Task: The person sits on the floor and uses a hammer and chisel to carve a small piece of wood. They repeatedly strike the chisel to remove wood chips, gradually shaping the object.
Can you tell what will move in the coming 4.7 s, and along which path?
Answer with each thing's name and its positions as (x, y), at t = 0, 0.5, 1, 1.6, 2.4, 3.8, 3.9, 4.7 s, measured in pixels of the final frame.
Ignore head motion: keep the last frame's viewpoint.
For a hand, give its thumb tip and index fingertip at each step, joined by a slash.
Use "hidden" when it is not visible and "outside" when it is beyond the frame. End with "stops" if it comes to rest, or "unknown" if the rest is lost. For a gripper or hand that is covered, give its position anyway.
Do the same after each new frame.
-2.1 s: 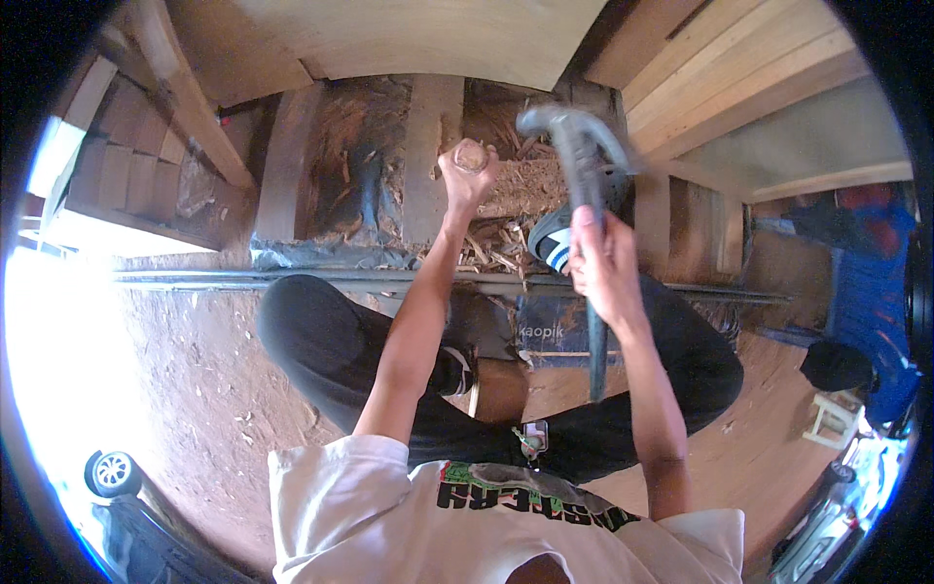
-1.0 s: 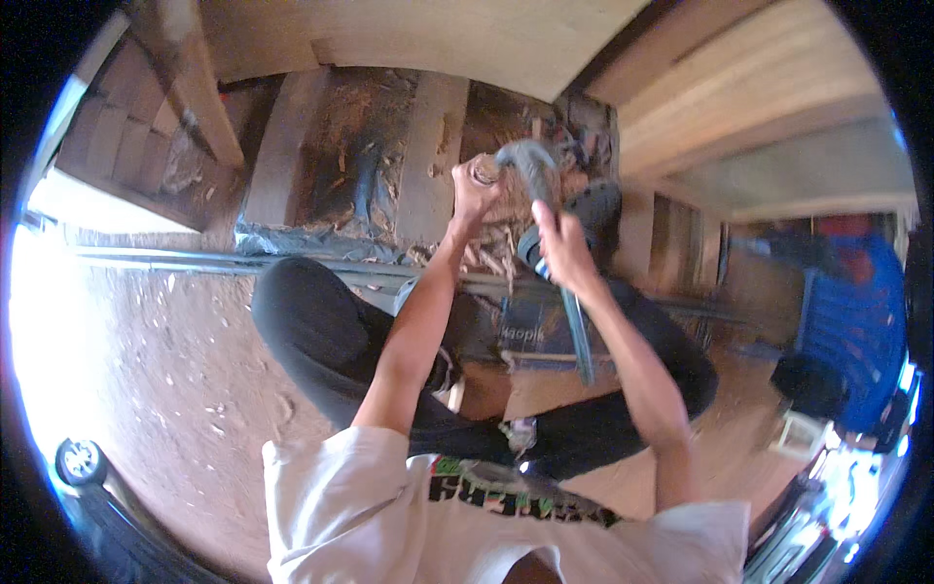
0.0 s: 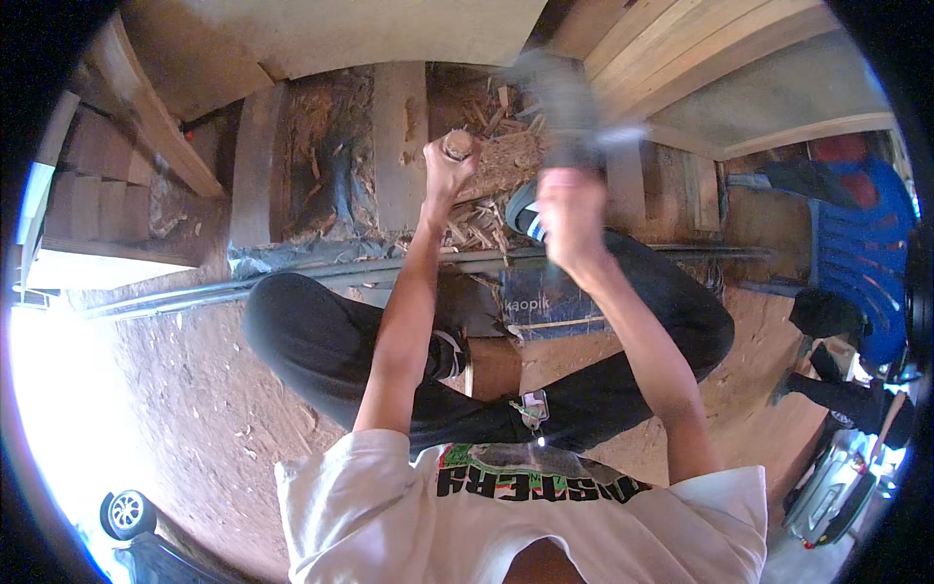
metal claw hammer: (569, 182) (568, 267) (553, 277) (555, 283) (553, 286) (554, 289) (553, 289) (697, 169)
wooden-handled chisel: (457, 149) (449, 128) (403, 153) (392, 143) (404, 157) (427, 150) (428, 149) (475, 142)
left hand: (476, 147)/(470, 150) (478, 116)/(464, 125) (390, 111)/(390, 120) (392, 115)/(392, 125) (419, 131)/(391, 134) (448, 132)/(418, 131) (448, 129)/(419, 129) (495, 134)/(487, 146)
right hand: (544, 156)/(544, 193) (562, 221)/(554, 251) (540, 233)/(534, 251) (540, 234)/(547, 255) (536, 239)/(540, 254) (534, 243)/(542, 259) (534, 243)/(543, 258) (699, 173)/(654, 193)

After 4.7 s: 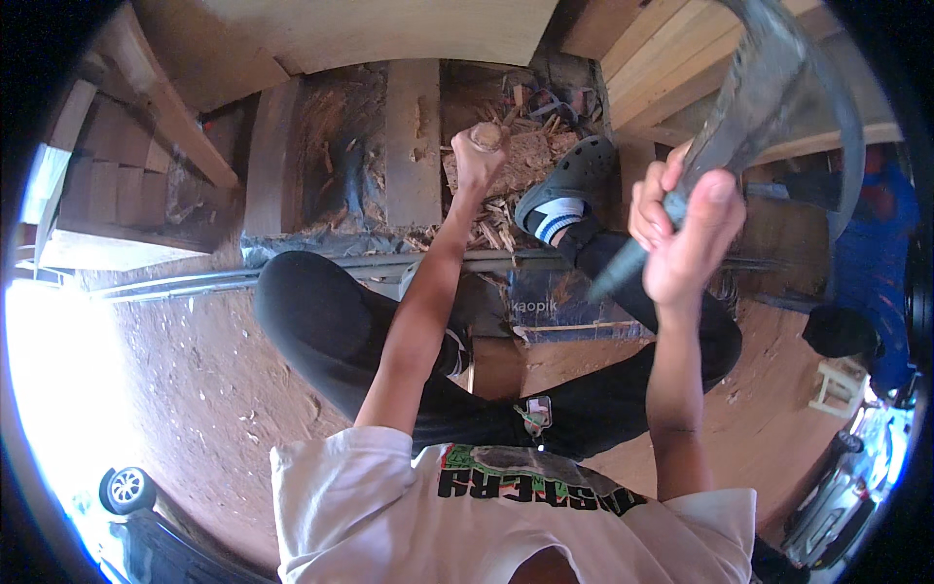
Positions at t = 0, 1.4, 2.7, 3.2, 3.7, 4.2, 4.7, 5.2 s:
metal claw hammer: (703, 168) (584, 214) (570, 282) (565, 282) (567, 283) (565, 288) (611, 209) (649, 187)
wooden-handled chisel: (485, 140) (498, 150) (478, 138) (440, 135) (441, 135) (450, 138) (486, 158) (497, 156)
left hand: (505, 132)/(497, 145) (510, 153)/(506, 153) (498, 99)/(493, 102) (425, 91)/(425, 101) (457, 113)/(438, 117) (468, 120)/(454, 124) (506, 145)/(496, 162) (518, 154)/(508, 157)
right hand: (705, 172)/(657, 194) (590, 180)/(575, 221) (547, 259)/(555, 262) (544, 262)/(552, 264) (549, 262)/(552, 262) (545, 261)/(553, 264) (598, 216)/(597, 204) (636, 194)/(627, 188)

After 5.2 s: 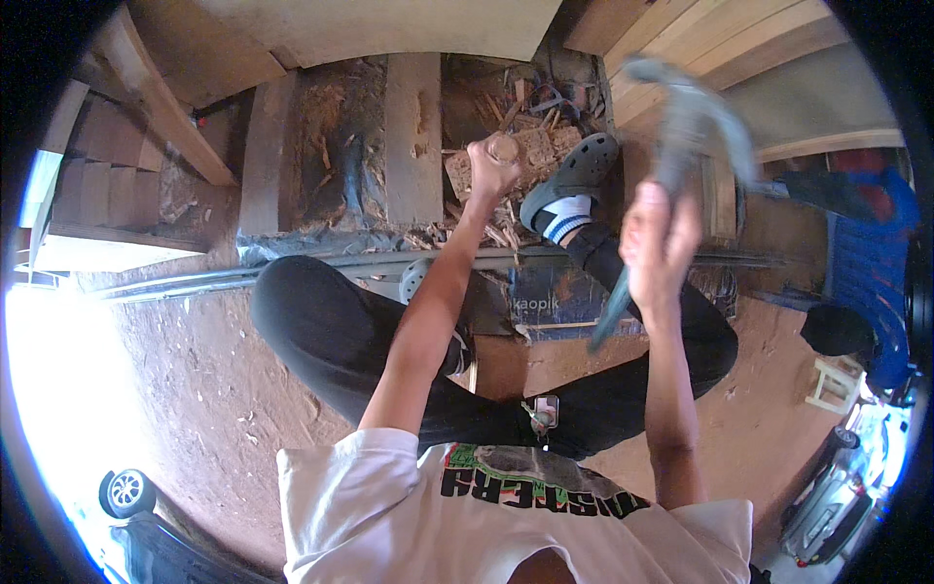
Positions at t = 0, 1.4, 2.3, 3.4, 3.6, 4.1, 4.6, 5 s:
metal claw hammer: (660, 190) (584, 249) (585, 280) (583, 289) (582, 287) (627, 214) (627, 215) (587, 235)
wooden-handled chisel: (501, 152) (502, 148) (465, 123) (475, 136) (477, 131) (509, 149) stops
left hand: (522, 150)/(512, 153) (516, 145)/(511, 151) (481, 92)/(472, 106) (495, 122)/(490, 135) (495, 119)/(490, 132) (524, 140)/(517, 147) (527, 148)/(517, 141) (530, 153)/(523, 145)
right hand: (647, 197)/(637, 189) (579, 205)/(574, 234) (587, 239)/(577, 263) (585, 245)/(576, 269) (583, 241)/(575, 266) (611, 200)/(598, 214) (616, 190)/(608, 199) (560, 190)/(568, 204)

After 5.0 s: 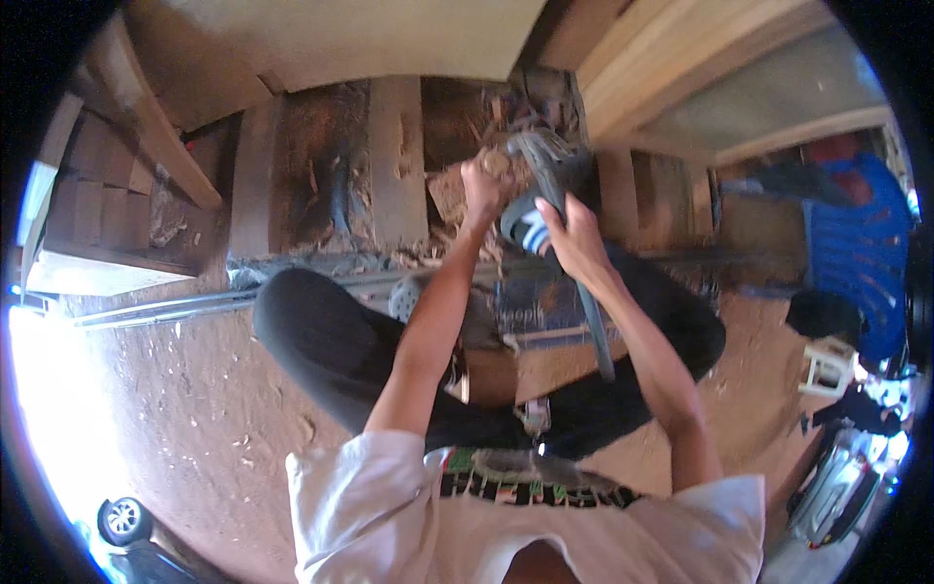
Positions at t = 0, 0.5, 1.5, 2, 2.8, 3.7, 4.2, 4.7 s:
metal claw hammer: (565, 241) (569, 236) (578, 274) (575, 275) (575, 289) (577, 217) (630, 205) (669, 209)
wooden-handled chisel: (495, 165) (495, 166) (489, 157) (468, 149) (434, 151) (505, 163) stops
left hand: (508, 168)/(500, 162) (511, 172)/(503, 163) (500, 151)/(497, 155) (487, 116)/(477, 122) (446, 132)/(437, 140) (522, 172)/(515, 163) stops
right hand: (537, 201)/(545, 213) (545, 206)/(550, 214) (570, 236)/(566, 255) (563, 244)/(562, 266) (565, 249)/(565, 271) (572, 203)/(568, 209) (635, 196)/(610, 200) (699, 196)/(659, 196)

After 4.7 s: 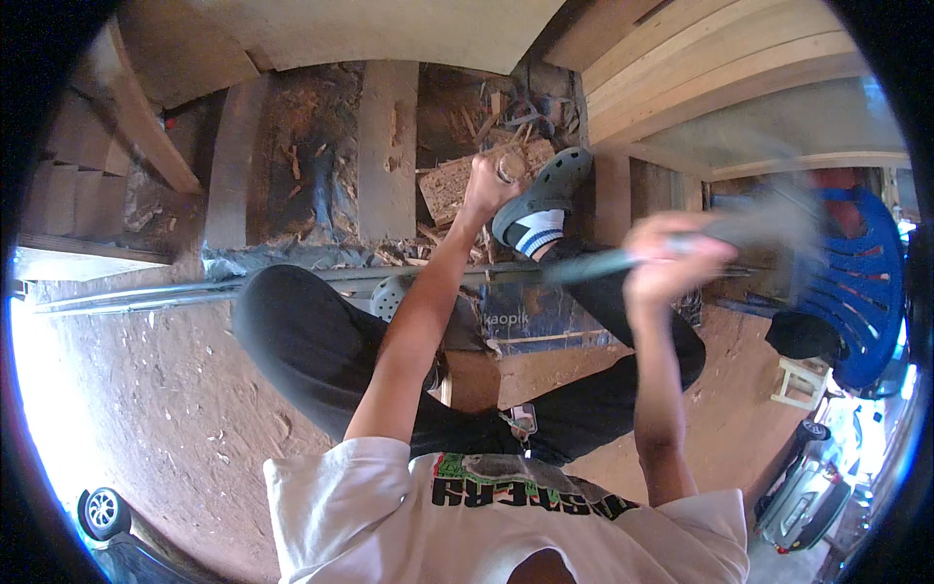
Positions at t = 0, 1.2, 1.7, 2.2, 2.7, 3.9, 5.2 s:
metal claw hammer: (686, 245) (587, 291) (576, 324) (567, 343) (567, 346) (582, 292) (722, 257)
wooden-handled chisel: (508, 169) (474, 142) (435, 142) (438, 146) (443, 152) (499, 184) (516, 173)
left hand: (519, 178)/(513, 163) (501, 118)/(492, 126) (446, 111)/(440, 122) (460, 129)/(430, 132) (464, 140)/(440, 141) (515, 192)/(506, 162) (531, 182)/(527, 174)
right hand: (719, 238)/(676, 229) (592, 262)/(576, 289) (584, 290)/(565, 316) (574, 305)/(555, 329) (573, 307)/(556, 329) (566, 251)/(560, 266) (702, 248)/(668, 249)

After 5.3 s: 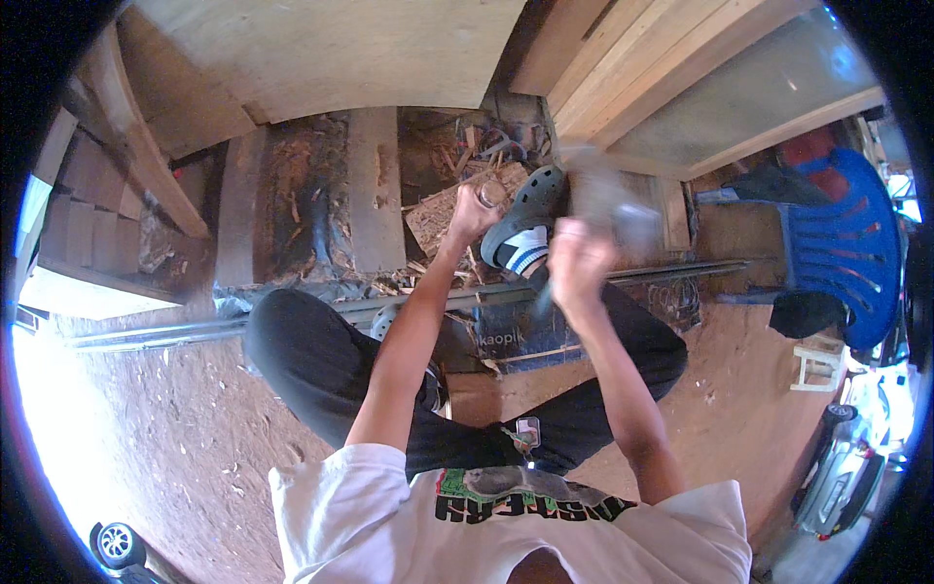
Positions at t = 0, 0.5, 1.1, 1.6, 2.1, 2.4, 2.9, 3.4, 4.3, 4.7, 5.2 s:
metal claw hammer: (581, 234) (619, 241) (543, 310) (529, 310) (530, 317) (537, 324) (535, 328) (533, 328) (559, 237) (667, 216) (689, 233)
wooden-handled chisel: (489, 196) (490, 194) (484, 180) (450, 177) (439, 171) (443, 168) (435, 171) (446, 184) (492, 189) stops
left hand: (506, 203)/(502, 196) (505, 201)/(499, 197) (501, 183)/(499, 183) (462, 141)/(459, 145) (443, 138)/(441, 151) (453, 145)/(451, 159) (452, 157)/(448, 169) (465, 171)/(456, 175) (511, 201)/(510, 197) (509, 206)/(505, 203) (511, 202)/(501, 204)
right hand: (581, 222)/(569, 233) (599, 218)/(585, 228) (545, 267)/(538, 288) (521, 275)/(520, 294) (521, 279)/(522, 298) (532, 282)/(532, 302) (532, 285)/(530, 303) (528, 286)/(528, 303) (552, 215)/(553, 220) (644, 200)/(623, 219) (673, 213)/(646, 223)

